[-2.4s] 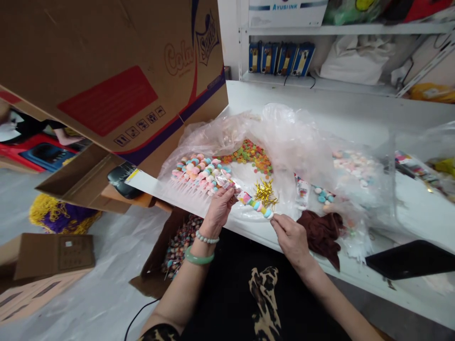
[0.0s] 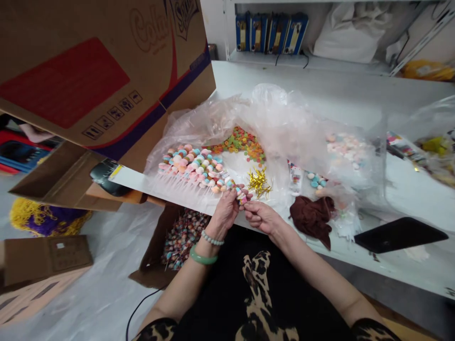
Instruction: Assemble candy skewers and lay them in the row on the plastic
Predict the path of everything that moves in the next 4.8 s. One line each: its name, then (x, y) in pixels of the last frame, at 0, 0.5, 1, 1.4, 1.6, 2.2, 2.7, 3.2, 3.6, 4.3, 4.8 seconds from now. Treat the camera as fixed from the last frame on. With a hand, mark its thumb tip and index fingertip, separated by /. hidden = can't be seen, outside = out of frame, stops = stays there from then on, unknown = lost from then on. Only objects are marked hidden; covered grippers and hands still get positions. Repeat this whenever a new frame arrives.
pastel marshmallow candy skewer: (235, 189) (235, 188) (236, 193) (235, 193) (237, 190) (234, 192) (248, 196) (242, 188) (238, 184) (251, 182) (255, 184)
clear printed candy wrapper: (235, 189) (236, 189) (238, 194) (238, 196) (238, 192) (236, 193) (248, 198) (241, 190) (237, 186) (250, 184) (254, 186)
gold twist tie: hidden hidden hidden hidden hidden hidden hidden hidden (266, 189) (246, 196) hidden
left hand: (236, 186)/(241, 186) (236, 185)/(241, 188) (252, 201)/(249, 197) (243, 191)/(246, 197) (248, 194)/(254, 196) (249, 196)/(255, 197) (254, 212)/(254, 222) (235, 201)/(234, 210) (235, 196)/(234, 201) (248, 195)/(244, 205) (248, 197)/(243, 206)
right hand: (243, 206)/(241, 209) (245, 201)/(245, 208) (252, 203)/(245, 197) (247, 207)/(244, 204) (243, 198)/(244, 209) (244, 204)/(244, 212) (248, 203)/(248, 200) (266, 197)/(264, 200) (269, 190)/(267, 195) (251, 197)/(250, 201) (247, 201)/(248, 205)

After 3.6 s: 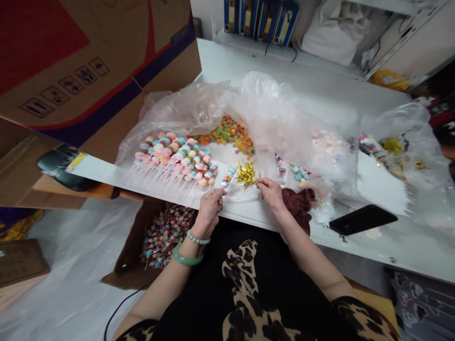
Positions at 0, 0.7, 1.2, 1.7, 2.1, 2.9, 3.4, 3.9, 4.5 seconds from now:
pastel marshmallow candy skewer: (228, 177) (241, 175) (245, 177) (242, 185) (239, 185) (233, 183) (220, 175) (239, 178) (234, 179)
clear printed candy wrapper: (227, 179) (241, 177) (245, 179) (242, 186) (239, 186) (232, 184) (219, 177) (238, 180) (233, 181)
gold twist tie: (255, 182) (236, 189) hidden hidden hidden hidden (228, 198) (234, 191) (229, 198)
left hand: (225, 189)/(224, 194) (239, 188)/(234, 198) (238, 190)/(233, 199) (239, 196)/(234, 202) (237, 200)/(231, 205) (229, 196)/(223, 206) (219, 188)/(216, 197) (234, 190)/(231, 197) (229, 190)/(227, 199)
right hand: (259, 183)/(257, 188) (242, 190)/(240, 194) (238, 195)/(238, 198) (236, 191)/(239, 195) (230, 194)/(230, 198) (230, 192)/(232, 195) (234, 199)/(232, 204) (238, 191)/(234, 195) (230, 196)/(233, 199)

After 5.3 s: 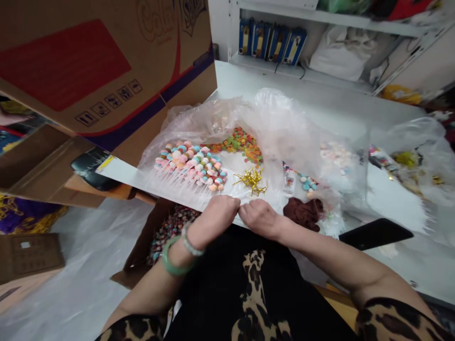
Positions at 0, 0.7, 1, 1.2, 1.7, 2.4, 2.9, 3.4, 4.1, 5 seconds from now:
pastel marshmallow candy skewer: (235, 205) (229, 222) hidden hidden hidden hidden hidden hidden hidden hidden
clear printed candy wrapper: (235, 205) (229, 222) hidden hidden hidden hidden hidden hidden hidden hidden
stack of printed candy wrappers: (289, 177) (289, 177) (289, 177) (289, 177) (282, 185) (269, 200) (281, 193) (290, 188) stops
clear printed candy wrapper: hidden hidden hidden hidden hidden hidden hidden hidden (291, 193) (217, 216)
left hand: (236, 208)/(236, 213) (234, 230)/(231, 228) unknown
right hand: (244, 211)/(243, 218) (232, 221)/(234, 226) (280, 189)/(279, 189) (291, 183)/(297, 182) unknown

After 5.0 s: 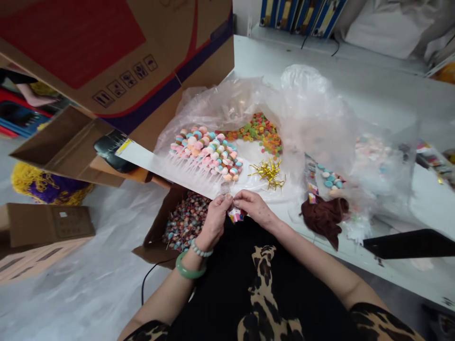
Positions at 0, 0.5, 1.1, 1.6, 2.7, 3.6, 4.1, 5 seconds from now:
clear printed candy wrapper: (233, 208) (201, 200) (229, 193) (262, 189) (242, 169) (245, 179) (246, 180) (242, 178)
pastel marshmallow candy skewer: hidden (233, 170) (251, 166) (268, 170) (267, 185) (262, 191) (261, 189) (249, 186)
left hand: (235, 197)/(232, 204) (205, 196)/(202, 201) (230, 189)/(230, 193) (269, 190)/(260, 193) (238, 165)/(240, 168) (245, 173)/(245, 177) (251, 176)/(249, 180) (243, 173)/(244, 178)
right hand: (236, 204)/(238, 205) (224, 189)/(225, 189) (247, 192)/(250, 199) (273, 192)/(272, 197) (286, 205)/(278, 203) (284, 208)/(277, 209) (281, 204)/(274, 205) (261, 205)/(264, 203)

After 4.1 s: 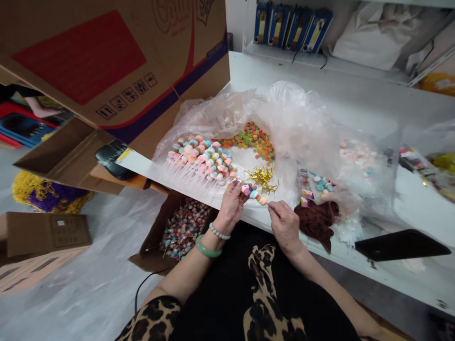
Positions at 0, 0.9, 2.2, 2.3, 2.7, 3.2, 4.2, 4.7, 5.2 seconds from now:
clear printed candy wrapper: (238, 185) (235, 183) (234, 177) (231, 173) (227, 180) (230, 182) (231, 182) (235, 185) (239, 183)
pastel marshmallow candy skewer: (252, 193) (242, 190) (236, 187) (237, 187) (236, 189) (237, 190) (239, 190) (240, 189) (241, 185)
left hand: (243, 180)/(241, 185) (236, 178)/(237, 183) (236, 182)/(242, 186) (237, 182)/(240, 184) (226, 170)/(228, 173) (230, 175)/(233, 178) (232, 178)/(234, 183) (238, 182)/(242, 189) (242, 186)/(246, 190)
right hand: (272, 207)/(265, 208) (253, 208)/(256, 207) (240, 208)/(244, 208) (243, 206)/(246, 207) (248, 201)/(249, 203) (251, 201)/(249, 205) (249, 205)/(251, 205) (252, 203)/(248, 205) (249, 195)/(248, 198)

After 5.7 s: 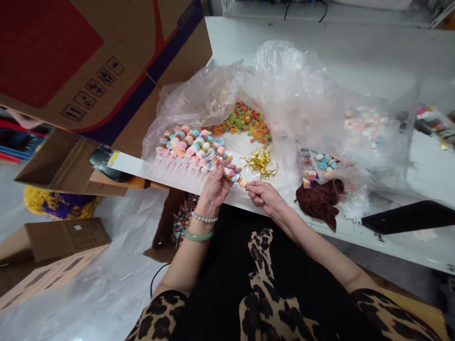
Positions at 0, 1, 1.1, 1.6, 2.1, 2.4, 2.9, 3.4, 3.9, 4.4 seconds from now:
clear printed candy wrapper: (225, 171) (229, 173) (230, 173) (228, 175) (227, 175) (229, 175) (233, 170) (237, 175) (233, 176) (234, 177)
left hand: (225, 164)/(229, 163) (229, 169)/(232, 170) (230, 170)/(234, 172) (228, 171)/(231, 178) (227, 170)/(231, 175) (231, 172)/(235, 178) (244, 178)/(245, 182) (236, 169)/(240, 171) (235, 172)/(234, 174) (232, 170)/(237, 174)

